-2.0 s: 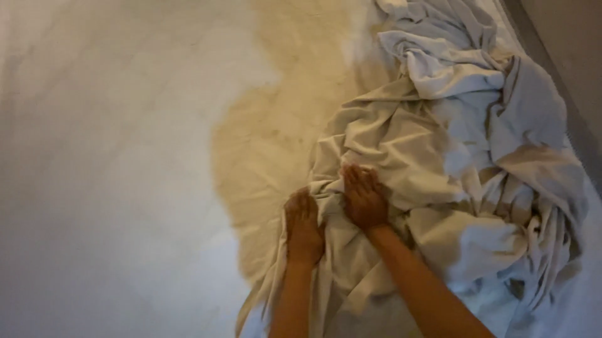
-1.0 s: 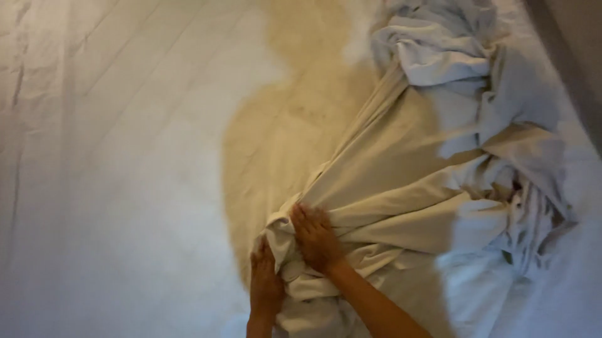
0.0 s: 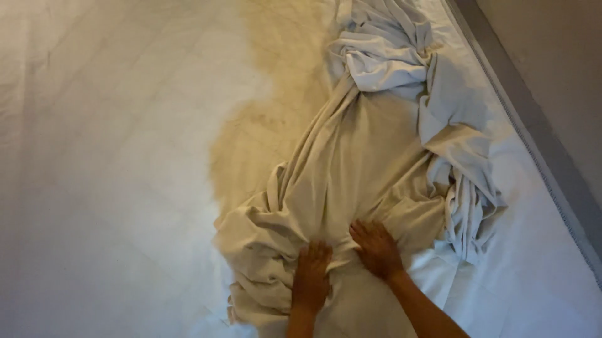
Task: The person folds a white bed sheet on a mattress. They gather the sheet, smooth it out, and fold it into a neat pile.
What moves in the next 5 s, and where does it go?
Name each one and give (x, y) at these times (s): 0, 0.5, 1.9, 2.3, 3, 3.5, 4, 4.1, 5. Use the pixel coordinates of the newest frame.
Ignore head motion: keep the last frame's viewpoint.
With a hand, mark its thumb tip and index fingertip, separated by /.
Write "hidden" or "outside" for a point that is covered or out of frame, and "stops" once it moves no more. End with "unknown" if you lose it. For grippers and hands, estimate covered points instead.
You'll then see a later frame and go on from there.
white bed sheet: (372, 164) (363, 176) (362, 195) (362, 212) (360, 213) (356, 194) (353, 178) (355, 171) (352, 144)
left hand: (321, 272)/(327, 247) (332, 299)/(335, 269) outside outside (365, 324)/(350, 287) (398, 252)/(382, 222) (407, 227)/(383, 199) (403, 225)/(384, 198) (398, 205)/(387, 181)
right hand: (356, 249)/(351, 228) (361, 268)/(355, 247) outside/(361, 333) outside (413, 296)/(434, 274) (410, 252)/(443, 234) (402, 255)/(431, 239) (402, 254)/(428, 237) (410, 227)/(427, 210)

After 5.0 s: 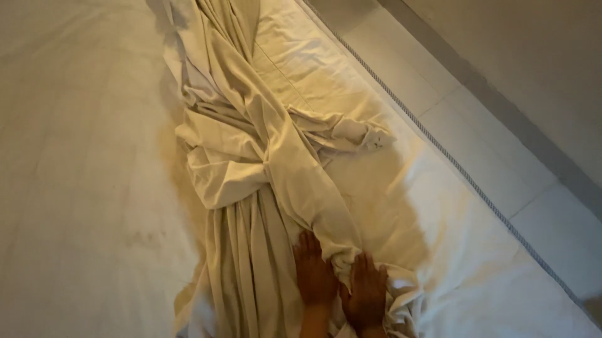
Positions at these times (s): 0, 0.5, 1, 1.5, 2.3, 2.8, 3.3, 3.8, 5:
white bed sheet: (268, 197) (258, 201) (262, 263) (266, 337) outside outside outside outside outside
left hand: (327, 256)/(311, 233) (319, 264)/(302, 238) (305, 312)/(304, 291) outside outside outside outside outside outside
right hand: (340, 281)/(357, 258) (327, 288)/(345, 267) outside/(338, 319) outside outside outside outside outside outside

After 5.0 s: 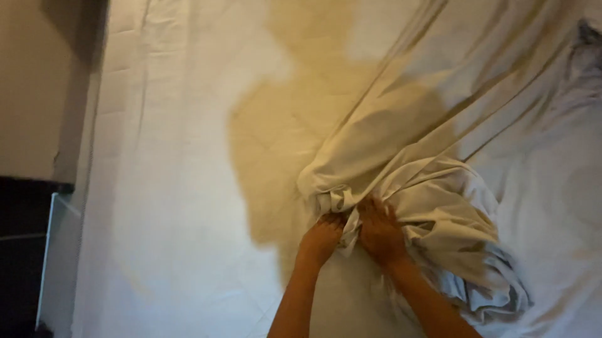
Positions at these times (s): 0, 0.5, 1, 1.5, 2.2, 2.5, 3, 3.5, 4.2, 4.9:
white bed sheet: (428, 146) (400, 181) (387, 173) (413, 164) (437, 162) (457, 133) (457, 124) (454, 127) (465, 132) (511, 68)
left hand: (339, 236)/(343, 219) (261, 262)/(266, 241) (249, 264)/(249, 238) (324, 237)/(315, 200) (363, 237)/(358, 207) (385, 210)/(381, 181) (397, 198)/(394, 170) (390, 205)/(388, 178) (396, 205)/(396, 180) (441, 122)/(434, 104)
right hand: (363, 225)/(361, 203) (288, 262)/(289, 238) (273, 260)/(273, 236) (383, 223)/(405, 199) (422, 224)/(443, 204) (448, 195)/(469, 172) (460, 184)/(480, 161) (455, 190)/(471, 168) (465, 186)/(484, 164) (528, 97)/(532, 80)

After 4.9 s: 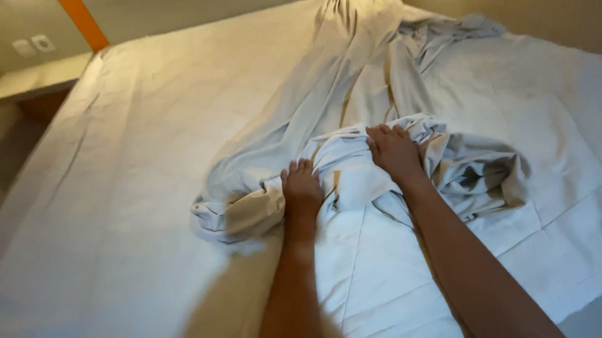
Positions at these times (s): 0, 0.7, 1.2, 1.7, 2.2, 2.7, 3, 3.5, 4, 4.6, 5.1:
white bed sheet: (348, 122) (357, 104) (356, 114) (335, 136) (310, 160) (301, 176) (303, 181) (293, 185) (306, 163) (313, 174) (301, 197)
left hand: (316, 173)/(309, 160) (339, 138)/(320, 121) (345, 178)/(343, 156) (331, 216)/(330, 189) (312, 260)/(312, 232) (310, 288)/(306, 257) (322, 313)/(316, 277) (277, 278)/(262, 240) (258, 249)/(251, 223) (255, 272)/(251, 249) (259, 323)/(243, 288)
right hand: (369, 140)/(369, 128) (370, 147)/(377, 125) (370, 155)/(380, 145) (365, 204)/(371, 191) (358, 251)/(365, 238) (352, 276)/(362, 266) (366, 304)/(375, 289) (339, 273)/(335, 250) (286, 259)/(288, 231) (292, 282)/(289, 261) (291, 323)/(284, 287)

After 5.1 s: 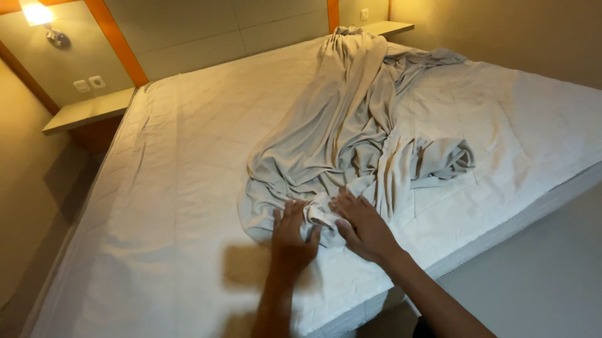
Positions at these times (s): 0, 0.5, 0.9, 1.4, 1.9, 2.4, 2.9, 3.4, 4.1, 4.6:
white bed sheet: (343, 141) (348, 132) (352, 127) (347, 142) (330, 167) (322, 175) (323, 159) (335, 152) (339, 149) (349, 156)
left hand: (317, 228)/(306, 204) (372, 188)/(361, 168) (393, 187)/(389, 170) (386, 221)/(387, 210) (321, 254)/(321, 248) (280, 269)/(282, 258) (280, 257)/(280, 239) (312, 240)/(308, 209) (332, 227)/(304, 201) (319, 256)/(320, 224)
right hand: (340, 221)/(333, 203) (391, 164)/(392, 147) (403, 166)/(406, 150) (402, 201)/(402, 190) (342, 246)/(342, 227) (292, 269)/(291, 251) (292, 267)/(287, 247) (336, 199)/(339, 182) (352, 201)/(346, 183) (362, 224)/(357, 215)

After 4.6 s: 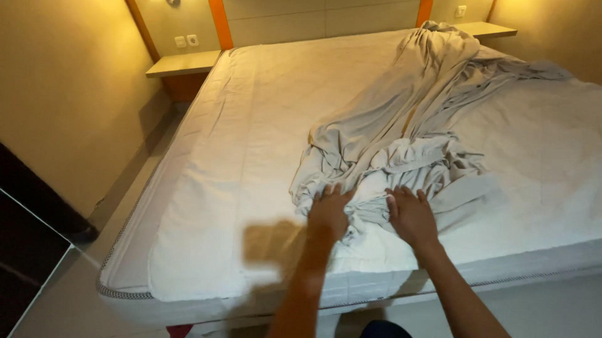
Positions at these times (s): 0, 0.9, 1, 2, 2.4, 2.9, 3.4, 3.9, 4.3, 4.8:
white bed sheet: (395, 136) (391, 141) (385, 138) (390, 133) (389, 139) (396, 156) (381, 153) (383, 160) (378, 168) (372, 178)
left hand: (345, 216)/(352, 189) (337, 196)/(331, 174) (352, 184)/(336, 163) (373, 185)/(371, 167) (379, 202)/(376, 182) (381, 232)/(383, 211) (376, 231)/(375, 212) (374, 259)/(380, 243) (373, 284)/(397, 264) (392, 253)/(384, 215)
right hand: (390, 198)/(388, 192) (392, 201)/(395, 182) (397, 189)/(403, 169) (410, 168)/(411, 164) (422, 189)/(422, 184) (437, 222)/(436, 213) (430, 223)/(430, 213) (444, 256)/(439, 233) (443, 273)/(440, 257) (441, 216)/(433, 202)

